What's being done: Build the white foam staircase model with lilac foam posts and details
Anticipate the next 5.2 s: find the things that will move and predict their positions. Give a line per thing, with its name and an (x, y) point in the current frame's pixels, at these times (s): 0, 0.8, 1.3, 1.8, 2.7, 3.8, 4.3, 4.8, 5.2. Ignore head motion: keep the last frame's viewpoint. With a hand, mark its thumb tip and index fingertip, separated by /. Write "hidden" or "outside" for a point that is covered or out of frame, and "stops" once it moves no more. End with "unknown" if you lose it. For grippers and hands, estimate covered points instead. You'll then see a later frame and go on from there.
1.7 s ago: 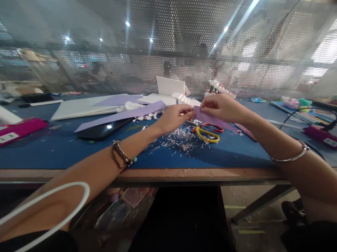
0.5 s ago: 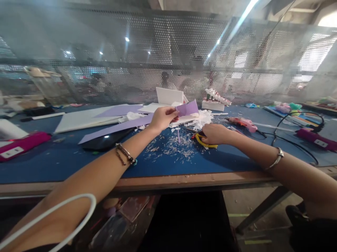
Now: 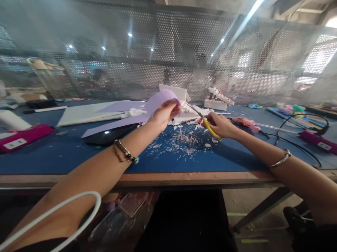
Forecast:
short lilac foam strip: (162, 98) (169, 103) (170, 104) (173, 108) (172, 110) (206, 137) stops
small lilac foam piece: hidden hidden hidden hidden hidden (187, 111) (197, 118) stops
yellow-handled scissors: (206, 122) (205, 126) (205, 126) (204, 126) (204, 128) (214, 125) (216, 133) stops
left hand: (177, 102)/(178, 103) (183, 106)/(182, 105) (184, 105)/(183, 106) (185, 109)/(185, 107) (185, 111)/(186, 109) (188, 114)/(187, 114) (200, 121)/(197, 121) (202, 121)/(201, 121) (200, 121)/(202, 121)
right hand: (201, 124)/(208, 123) (198, 127)/(207, 128) (196, 126)/(206, 130) (195, 126)/(207, 131) (193, 129)/(204, 132) (210, 123)/(220, 126) (199, 123)/(200, 120) (201, 122)/(202, 122) (201, 121)/(202, 121)

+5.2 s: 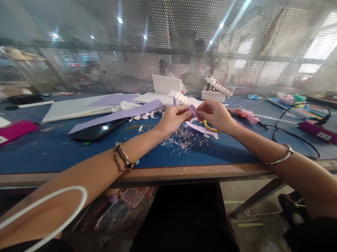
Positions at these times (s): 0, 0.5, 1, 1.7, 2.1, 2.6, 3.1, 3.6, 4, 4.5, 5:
small lilac foam piece: (193, 110) (186, 110) (182, 106) (185, 107) (186, 107) (187, 107) (186, 106) (185, 105) (187, 107) stops
pink hot glue gun: (245, 115) (245, 115) (239, 95) (212, 87) stops
left hand: (195, 112)/(197, 112) (189, 110)/(189, 112) (183, 106)/(184, 109) (185, 107)/(186, 109) (186, 108)/(188, 109) (187, 107)/(188, 108) (187, 107)/(187, 109) (184, 106)/(186, 107) (187, 108)/(188, 109) stops
right hand: (196, 113)/(197, 113) (254, 116)/(259, 118) (242, 100)/(247, 103) (215, 103)/(221, 89) (215, 104)/(219, 91) (215, 104)/(218, 92) (216, 104)/(219, 92) (218, 103)/(218, 92) (219, 102)/(219, 91) (218, 103)/(219, 91) (216, 104)/(220, 89)

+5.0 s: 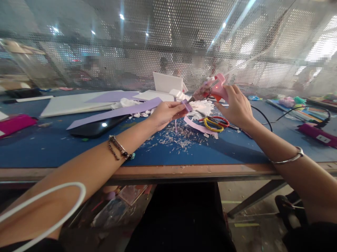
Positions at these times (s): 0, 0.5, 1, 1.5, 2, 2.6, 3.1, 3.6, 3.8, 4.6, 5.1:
small lilac foam piece: (187, 106) (188, 106) (185, 107) (189, 105) (190, 104) (194, 107) stops
pink hot glue gun: (212, 87) (212, 81) (232, 75) (252, 90) (248, 111) stops
left hand: (187, 105)/(188, 107) (186, 107)/(188, 107) (185, 107)/(187, 108) (189, 105)/(189, 107) (190, 105)/(190, 107) (194, 108)/(195, 107) (196, 109)/(195, 108) (192, 109)/(193, 106) (193, 109)/(192, 107) (191, 110)/(192, 106) (191, 110)/(192, 111)
right hand: (216, 104)/(220, 89) (217, 99)/(221, 83) (231, 91)/(241, 76) (249, 99)/(260, 92) (238, 106)/(245, 107) (194, 116)/(196, 114) (195, 112)/(198, 113) (197, 111)/(201, 114) (198, 110)/(201, 114) (198, 111)/(202, 113) (199, 111)/(199, 110)

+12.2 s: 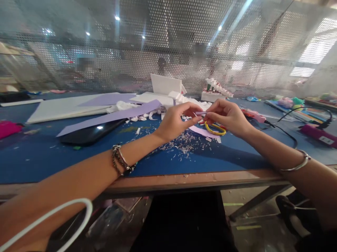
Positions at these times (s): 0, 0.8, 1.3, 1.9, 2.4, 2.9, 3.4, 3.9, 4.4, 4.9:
small lilac foam piece: (201, 113) (203, 115) (203, 116) (202, 117) (202, 117) (201, 118) (200, 117) (200, 117) (199, 123) (199, 127)
left hand: (203, 120)/(202, 113) (202, 119)/(197, 115) (204, 118)/(195, 116) (202, 121)/(201, 117) (202, 122)/(197, 118) (203, 122)/(193, 119) (200, 116)/(189, 118) (193, 103)/(194, 119) (200, 116)/(199, 130) (201, 124)/(200, 135)
right hand: (205, 115)/(210, 115) (204, 117)/(204, 116) (205, 117)/(204, 116) (205, 119)/(206, 118) (205, 120)/(206, 119) (205, 119)/(208, 118) (206, 118)/(207, 117) (205, 117)/(207, 116) (204, 122)/(204, 120) (203, 127)/(204, 125)

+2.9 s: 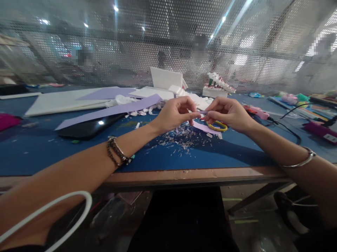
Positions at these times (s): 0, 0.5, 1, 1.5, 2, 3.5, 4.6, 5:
small lilac foam piece: (202, 113) (201, 112) (201, 112) (200, 118) (200, 123) (202, 121) (202, 115) (202, 116)
left hand: (205, 117)/(194, 113) (202, 110)/(190, 112) (194, 97)/(195, 114) (201, 111)/(200, 125) (202, 119)/(201, 130) (199, 125)/(199, 133) (199, 115)/(191, 122) (202, 123)/(200, 121)
right hand: (206, 114)/(209, 113) (207, 113)/(209, 112) (207, 112)/(208, 111) (206, 117)/(205, 115) (204, 123)/(205, 120) (205, 121)/(206, 120) (206, 113)/(210, 112) (206, 115)/(209, 114)

